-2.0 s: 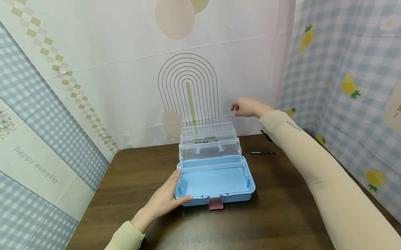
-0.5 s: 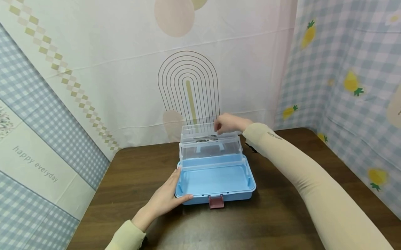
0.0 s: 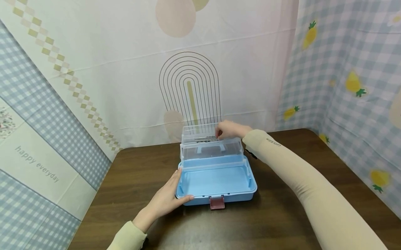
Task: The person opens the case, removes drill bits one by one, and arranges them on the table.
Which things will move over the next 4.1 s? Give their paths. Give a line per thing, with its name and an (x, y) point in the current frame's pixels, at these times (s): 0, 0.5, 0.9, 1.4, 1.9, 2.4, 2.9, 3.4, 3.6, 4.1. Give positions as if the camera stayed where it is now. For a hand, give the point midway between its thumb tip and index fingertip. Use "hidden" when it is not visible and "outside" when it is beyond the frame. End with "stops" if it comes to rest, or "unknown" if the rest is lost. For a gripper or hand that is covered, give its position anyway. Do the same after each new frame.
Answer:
thin silver drill bit: (206, 138) (206, 138) (206, 138) (206, 137) (207, 138) (207, 134) (220, 125) (240, 119) (247, 116) (263, 116)
right hand: (219, 139) (217, 140) (217, 140) (217, 138) (218, 135) (219, 131) (233, 122) (252, 116) (260, 114) (276, 114)

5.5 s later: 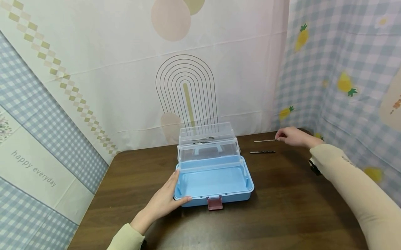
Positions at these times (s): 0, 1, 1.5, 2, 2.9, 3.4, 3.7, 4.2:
thin silver drill bit: (266, 141) (263, 156) stops
right hand: (278, 139) (274, 154) stops

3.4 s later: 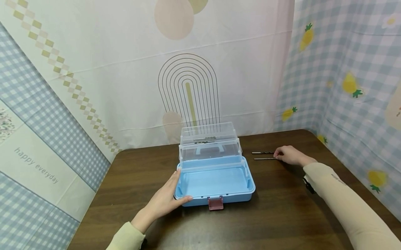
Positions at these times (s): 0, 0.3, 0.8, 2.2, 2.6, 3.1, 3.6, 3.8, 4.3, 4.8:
right hand: (277, 157) (277, 157) (277, 156) (259, 131) (247, 126) (230, 127) (220, 131) (218, 136) (216, 140) (213, 141)

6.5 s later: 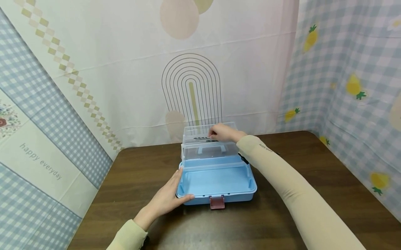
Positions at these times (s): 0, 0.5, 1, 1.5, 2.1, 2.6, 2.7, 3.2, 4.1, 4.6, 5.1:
short black twist drill bit: (204, 138) (211, 134) (233, 127) (254, 124) (267, 125) (267, 135) (267, 138) (270, 150) (269, 164) stops
right hand: (211, 137) (219, 133) (241, 127) (263, 124) (276, 125) (275, 136) (275, 138) (277, 149) (277, 163) stops

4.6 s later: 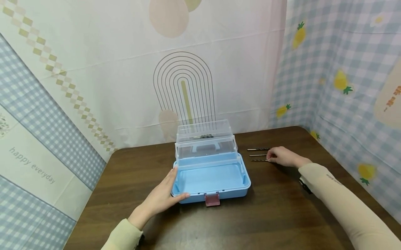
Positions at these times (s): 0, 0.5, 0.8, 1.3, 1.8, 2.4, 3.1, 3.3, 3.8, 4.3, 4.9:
right hand: (268, 160) (268, 160) (269, 160) (269, 155) (266, 137) (242, 125) (219, 127) (218, 130) (215, 134) (211, 138) (209, 138)

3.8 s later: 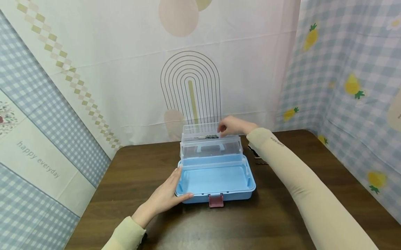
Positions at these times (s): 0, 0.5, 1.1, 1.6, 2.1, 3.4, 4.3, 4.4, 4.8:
black twist drill bit with silver shank: (207, 138) (207, 138) (206, 138) (206, 138) (205, 138) (212, 127) (251, 123) (256, 124) (267, 127)
right hand: (220, 135) (217, 139) (214, 139) (214, 139) (214, 138) (221, 127) (261, 122) (264, 123) (277, 127)

